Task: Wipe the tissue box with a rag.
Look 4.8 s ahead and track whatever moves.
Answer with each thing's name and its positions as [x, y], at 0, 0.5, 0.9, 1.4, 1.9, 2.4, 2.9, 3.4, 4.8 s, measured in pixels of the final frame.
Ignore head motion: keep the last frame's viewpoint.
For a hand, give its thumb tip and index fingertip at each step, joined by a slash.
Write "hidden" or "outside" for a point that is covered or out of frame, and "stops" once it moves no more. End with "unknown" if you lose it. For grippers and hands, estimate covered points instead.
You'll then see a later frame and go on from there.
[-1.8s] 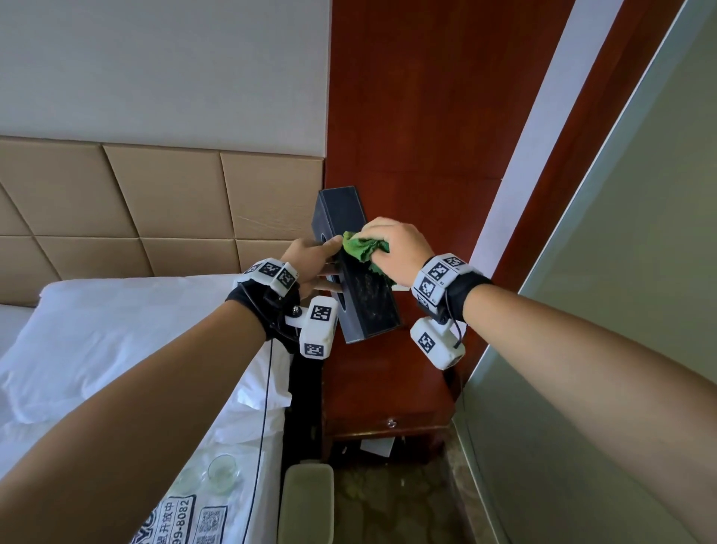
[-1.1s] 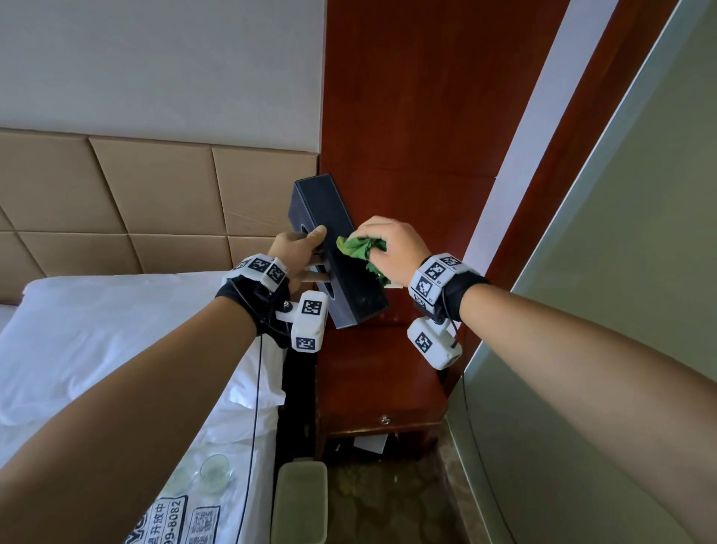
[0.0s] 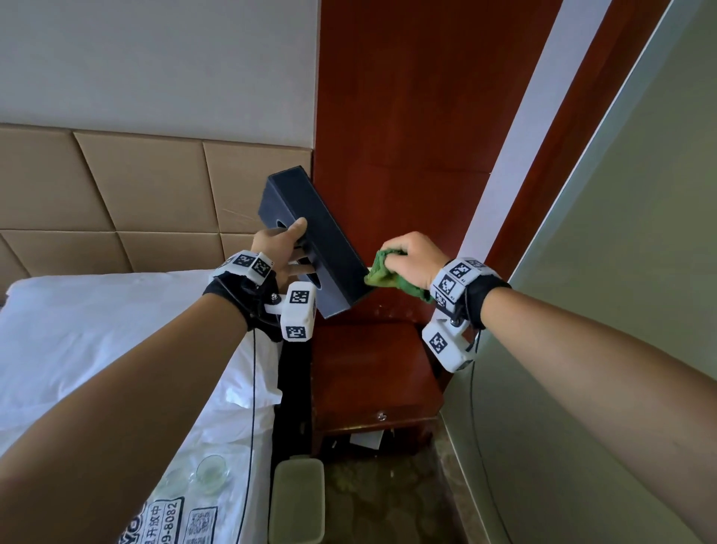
dark blue tissue box: [317, 241] [325, 250] [324, 262] [328, 265] [333, 267] [357, 289] [355, 291] [326, 264] [351, 282]
green rag: [390, 275] [370, 270] [383, 297] [397, 261] [394, 259] [399, 298] [397, 318] [377, 287] [370, 235]
left hand: [307, 223]/[307, 235] [313, 227]/[314, 241] [315, 237]/[314, 252] [328, 246]/[323, 257] [345, 270]/[326, 269] [339, 233]/[343, 273] [357, 244]/[349, 280] [332, 253]/[318, 277] [355, 260]/[336, 282]
right hand: [391, 262]/[382, 273] [377, 267]/[358, 264] [387, 293]/[374, 299] [393, 246]/[379, 244] [354, 218]/[397, 229] [348, 245]/[385, 260] [344, 269]/[381, 275] [383, 280]/[371, 258] [381, 234]/[362, 216]

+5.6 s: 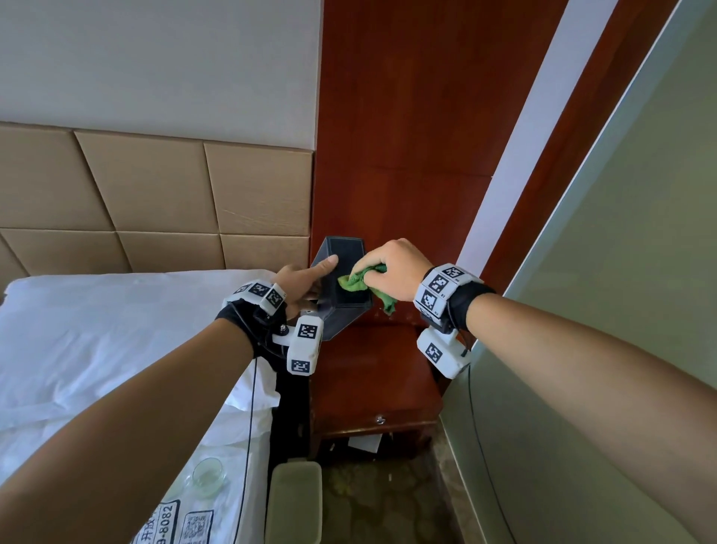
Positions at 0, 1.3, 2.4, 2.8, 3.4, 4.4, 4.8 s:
dark blue tissue box: [338, 286] [340, 269] [362, 274] [383, 282] [409, 289] [394, 271] [413, 286]
green rag: [364, 283] [365, 255] [415, 285] [439, 300] [469, 324] [465, 305] [471, 302]
left hand: [340, 256]/[325, 280] [337, 234]/[327, 263] [379, 261]/[345, 282] [412, 292]/[373, 294] [380, 242]/[365, 274] [402, 291]/[378, 263] [416, 301]/[399, 268]
right hand: [367, 272]/[350, 275] [369, 248]/[352, 245] [403, 249]/[407, 267] [411, 270]/[431, 283] [437, 298]/[461, 299] [455, 291]/[449, 280] [464, 289]/[449, 275]

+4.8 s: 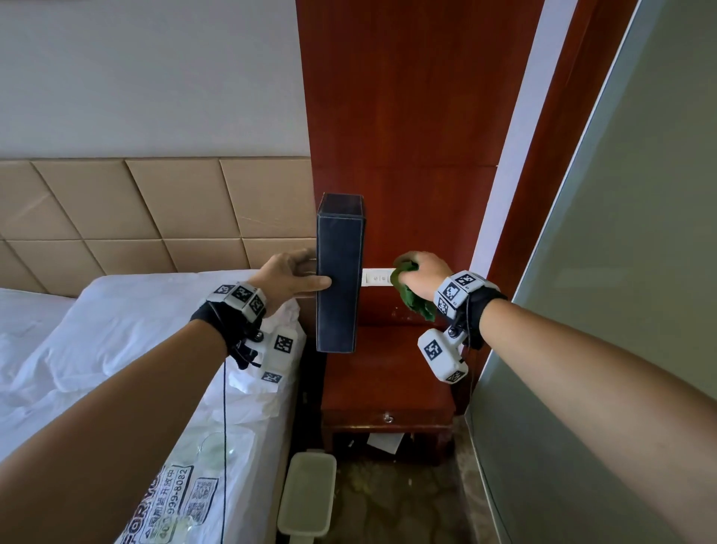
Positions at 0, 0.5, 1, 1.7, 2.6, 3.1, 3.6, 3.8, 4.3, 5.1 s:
dark blue tissue box: [339, 273] [352, 279] [347, 291] [344, 287] [314, 266] [299, 264] [297, 260] [295, 261] [298, 262] [294, 252]
green rag: [411, 289] [410, 302] [402, 314] [388, 226] [364, 207] [307, 227] [314, 193] [299, 212] [298, 201] [339, 205]
left hand: [333, 285]/[333, 256] [331, 262]/[338, 257] [340, 255]/[340, 271] [333, 250]/[331, 263] [293, 229]/[302, 242] [278, 224]/[288, 236] [277, 219]/[289, 226] [277, 218]/[289, 229] [278, 220]/[291, 231] [268, 217]/[281, 227]
right hand: [401, 276]/[392, 263] [401, 292]/[391, 291] [389, 298]/[394, 298] [399, 238]/[384, 216] [369, 207]/[362, 189] [313, 229]/[294, 223] [321, 195]/[307, 173] [306, 213]/[288, 203] [304, 198]/[290, 184] [344, 203]/[331, 189]

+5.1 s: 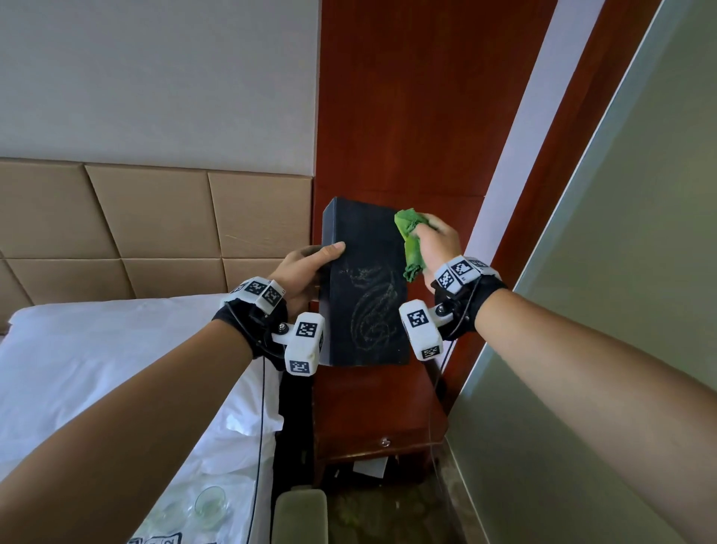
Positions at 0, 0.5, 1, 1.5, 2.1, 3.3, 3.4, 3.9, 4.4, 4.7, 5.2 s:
dark blue tissue box: [363, 283] [358, 292] [346, 291] [349, 294] [351, 296] [337, 288] [335, 289] [332, 277] [330, 272] [331, 271] [328, 283]
green rag: [410, 236] [384, 240] [377, 268] [356, 293] [342, 277] [380, 306] [379, 315] [378, 286] [394, 296] [394, 295] [374, 322]
left hand: [341, 247]/[344, 256] [336, 234]/[330, 258] [324, 238]/[321, 263] [328, 241]/[324, 266] [330, 237]/[327, 267] [306, 237]/[305, 264] [305, 239]/[304, 265] [304, 231]/[306, 261] [297, 233]/[299, 264] [297, 230]/[299, 262] [299, 246]/[297, 274]
right hand: [414, 233]/[404, 220] [392, 246]/[376, 238] [381, 262]/[366, 256] [361, 290]/[343, 282] [357, 276]/[334, 269] [388, 301]/[371, 303] [388, 308]/[370, 310] [386, 284]/[370, 275] [397, 288]/[384, 279] [399, 285]/[385, 280] [374, 313]/[363, 316]

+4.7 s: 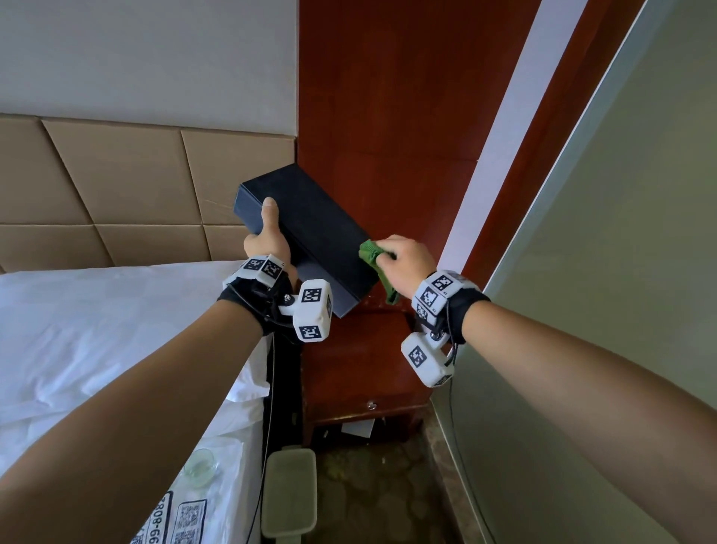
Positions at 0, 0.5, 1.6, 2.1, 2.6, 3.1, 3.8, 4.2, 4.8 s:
dark blue tissue box: [309, 237] [307, 250] [250, 284] [209, 330] [81, 431] outside outside outside outside
green rag: [376, 262] [354, 290] [329, 279] [280, 324] [191, 377] [90, 444] hidden hidden hidden
left hand: [271, 192]/[276, 227] [275, 210]/[275, 241] [294, 295]/[249, 247] [207, 338]/[140, 330] [29, 493]/outside outside outside outside outside
right hand: [381, 252]/[367, 247] [355, 281]/[343, 284] [283, 235]/[306, 266] [236, 304]/[255, 311] [122, 385]/[157, 388] outside/[56, 456] outside/[49, 534] outside/[86, 535] outside/[95, 540]

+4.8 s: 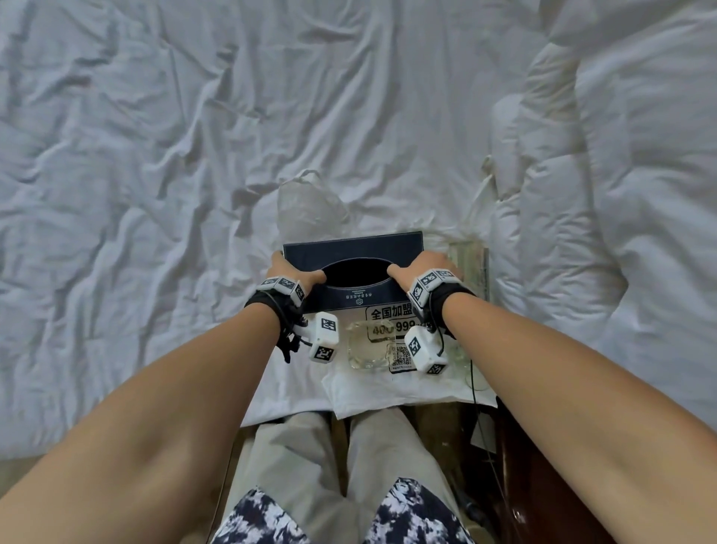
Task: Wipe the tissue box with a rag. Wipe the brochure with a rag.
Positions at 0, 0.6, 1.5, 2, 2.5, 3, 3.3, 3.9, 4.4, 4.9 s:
dark blue tissue box: [355, 270] [368, 272] [370, 294] [370, 294] [370, 294] [370, 294] [370, 294] hidden hidden hidden
colorful brochure in a clear stand: [462, 260] [462, 260] [505, 265] [614, 244] hidden hidden hidden hidden hidden hidden
left hand: [327, 275]/[291, 261] [366, 258]/[341, 231] [480, 249]/[497, 229] [538, 200]/[509, 145] unknown
right hand: [382, 264]/[413, 280] [442, 277]/[448, 290] [509, 280]/[506, 291] [644, 255]/[637, 281] unknown

